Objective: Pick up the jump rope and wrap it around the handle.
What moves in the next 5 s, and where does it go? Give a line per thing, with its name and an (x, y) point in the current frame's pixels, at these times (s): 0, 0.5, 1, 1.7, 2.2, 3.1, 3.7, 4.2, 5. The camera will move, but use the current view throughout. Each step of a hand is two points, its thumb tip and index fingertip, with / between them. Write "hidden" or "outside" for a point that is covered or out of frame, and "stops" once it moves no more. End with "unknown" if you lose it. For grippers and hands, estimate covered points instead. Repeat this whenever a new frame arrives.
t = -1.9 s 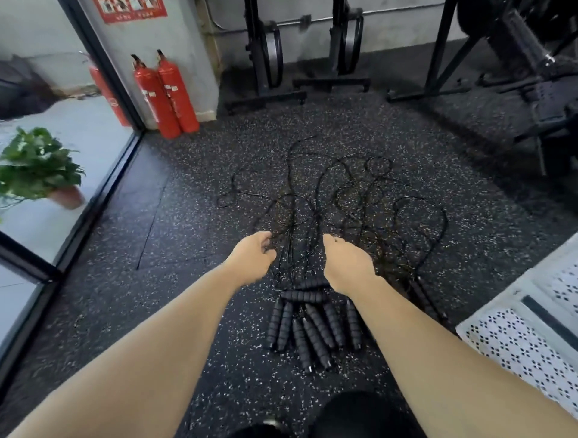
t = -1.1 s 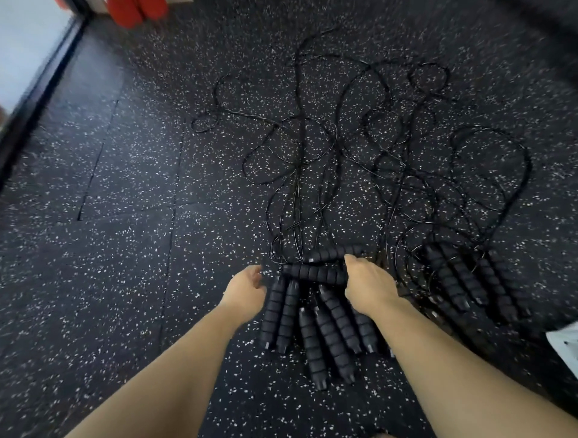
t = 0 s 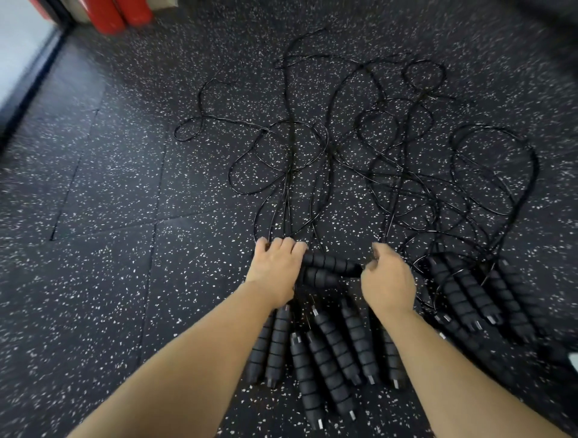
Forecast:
black jump rope with foam handles: (322, 269) (295, 278) (282, 290) (155, 301) hidden hidden hidden hidden hidden
left hand: (289, 277)/(304, 237) (269, 302)/(293, 236) (260, 241)/(279, 254) (169, 232)/(170, 232) unknown
right hand: (376, 260)/(375, 241) (277, 287)/(276, 284) (266, 297)/(265, 298) (87, 223)/(163, 251) (183, 170)/(176, 243) unknown

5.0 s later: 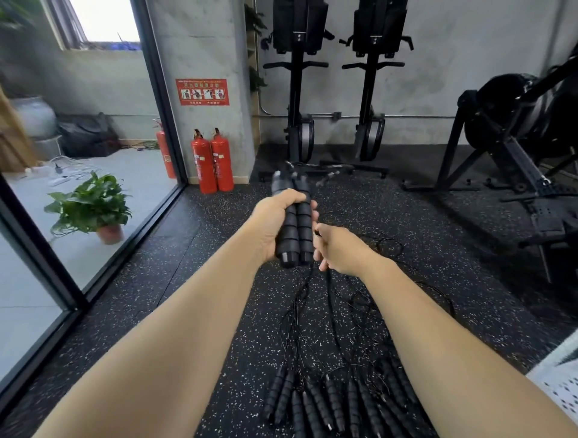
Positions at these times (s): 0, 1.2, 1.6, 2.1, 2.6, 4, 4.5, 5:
black jump rope with foam handles: (294, 221) (229, 252) (201, 227) (141, 229) (213, 253) (152, 237) (152, 238) (144, 241)
left hand: (305, 200)/(313, 203) (244, 234)/(245, 237) (210, 206)/(214, 206) (147, 209)/(148, 210) (224, 239)/(223, 238) (163, 224)/(165, 223) (167, 226)/(167, 224) (155, 225)/(151, 225)
right hand: (319, 242)/(317, 250) (285, 244)/(280, 244) (306, 257)/(299, 265) (301, 255)/(306, 270) (256, 247)/(256, 243) (280, 253)/(297, 262) (274, 250)/(256, 257) (279, 264)/(277, 279)

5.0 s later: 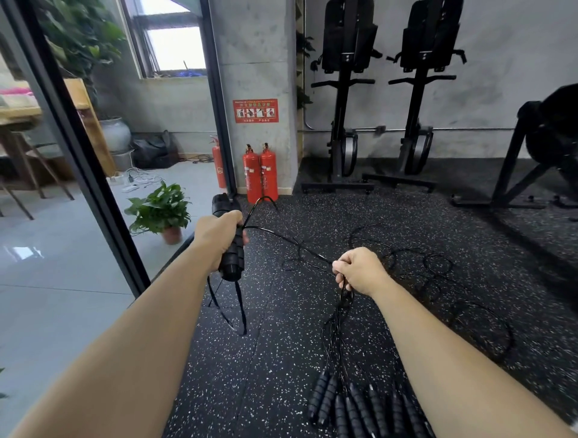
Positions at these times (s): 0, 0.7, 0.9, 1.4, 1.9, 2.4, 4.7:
black jump rope with foam handles: (230, 237) (246, 223) (244, 220) (264, 217) (238, 216) (231, 220) (210, 210)
left hand: (240, 224)/(238, 224) (255, 209)/(253, 205) (251, 200)/(250, 199) (270, 195)/(267, 194) (241, 195)/(240, 195) (230, 199)/(226, 201) (220, 205)/(208, 195)
right hand: (336, 265)/(335, 278) (329, 266)/(329, 272) (327, 270)/(329, 275) (328, 279)/(323, 281) (318, 268)/(322, 283) (319, 267)/(327, 283) (373, 280)/(361, 289)

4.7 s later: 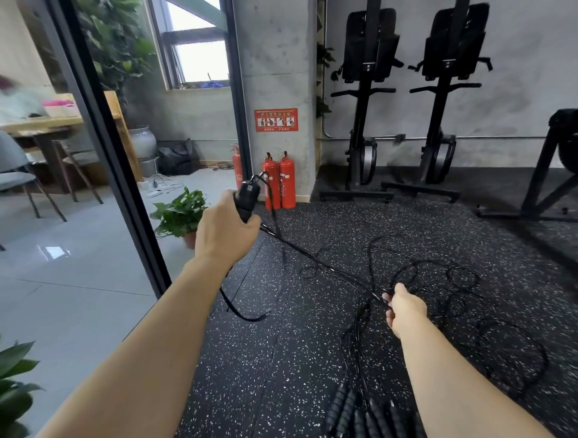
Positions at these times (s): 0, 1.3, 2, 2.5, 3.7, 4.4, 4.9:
black jump rope with foam handles: (238, 217) (236, 282) (241, 328) (263, 330) (322, 320) (283, 279) (245, 273)
left hand: (250, 213)/(239, 202) (260, 279)/(255, 284) (273, 329)/(266, 341) (295, 345)/(290, 321) (363, 360)/(358, 309) (320, 302)/(299, 267) (265, 282)/(247, 259)
right hand: (398, 291)/(386, 300) (327, 264)/(318, 251) (285, 270)/(304, 301) (322, 249)/(343, 287) (334, 280)/(325, 285) (317, 264)/(326, 293) (316, 232)/(349, 269)

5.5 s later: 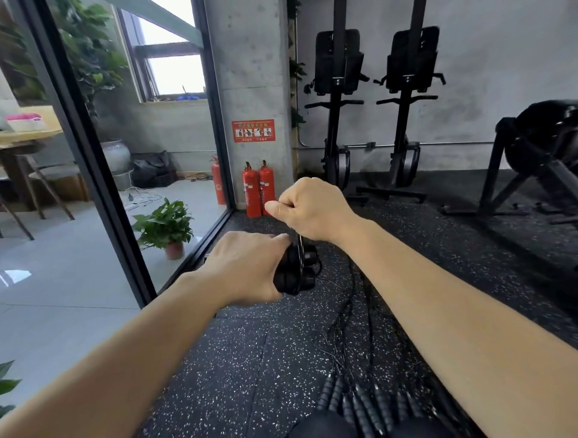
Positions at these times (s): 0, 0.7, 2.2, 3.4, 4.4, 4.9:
black jump rope with foam handles: (287, 268) (270, 257) (279, 292) (343, 294) (291, 275) (327, 290)
left hand: (283, 282)/(281, 253) (292, 263)/(275, 249) (291, 287)/(282, 287) (353, 316)/(350, 296) (302, 275)/(291, 279) (330, 299)/(324, 285)
right hand: (264, 197)/(300, 220) (299, 247)/(299, 259) (316, 279)/(326, 297) (339, 272)/(349, 287) (319, 265)/(340, 281) (323, 261)/(347, 275)

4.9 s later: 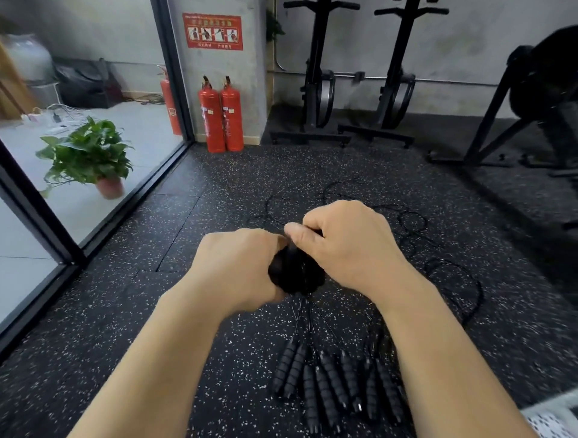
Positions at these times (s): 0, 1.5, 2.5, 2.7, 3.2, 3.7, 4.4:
black jump rope with foam handles: (289, 266) (259, 249) (228, 210) (229, 213) (298, 266) (327, 288) (342, 250)
left hand: (293, 279)/(285, 255) (285, 248)/(266, 250) (250, 227)/(228, 214) (247, 232)/(228, 220) (288, 266)/(301, 236) (296, 281)/(330, 264) (352, 293)/(358, 226)
right hand: (284, 215)/(328, 243) (276, 240)/(284, 260) (291, 238)/(296, 263) (275, 238)/(297, 267) (300, 215)/(343, 245) (315, 214)/(353, 249) (359, 235)/(345, 247)

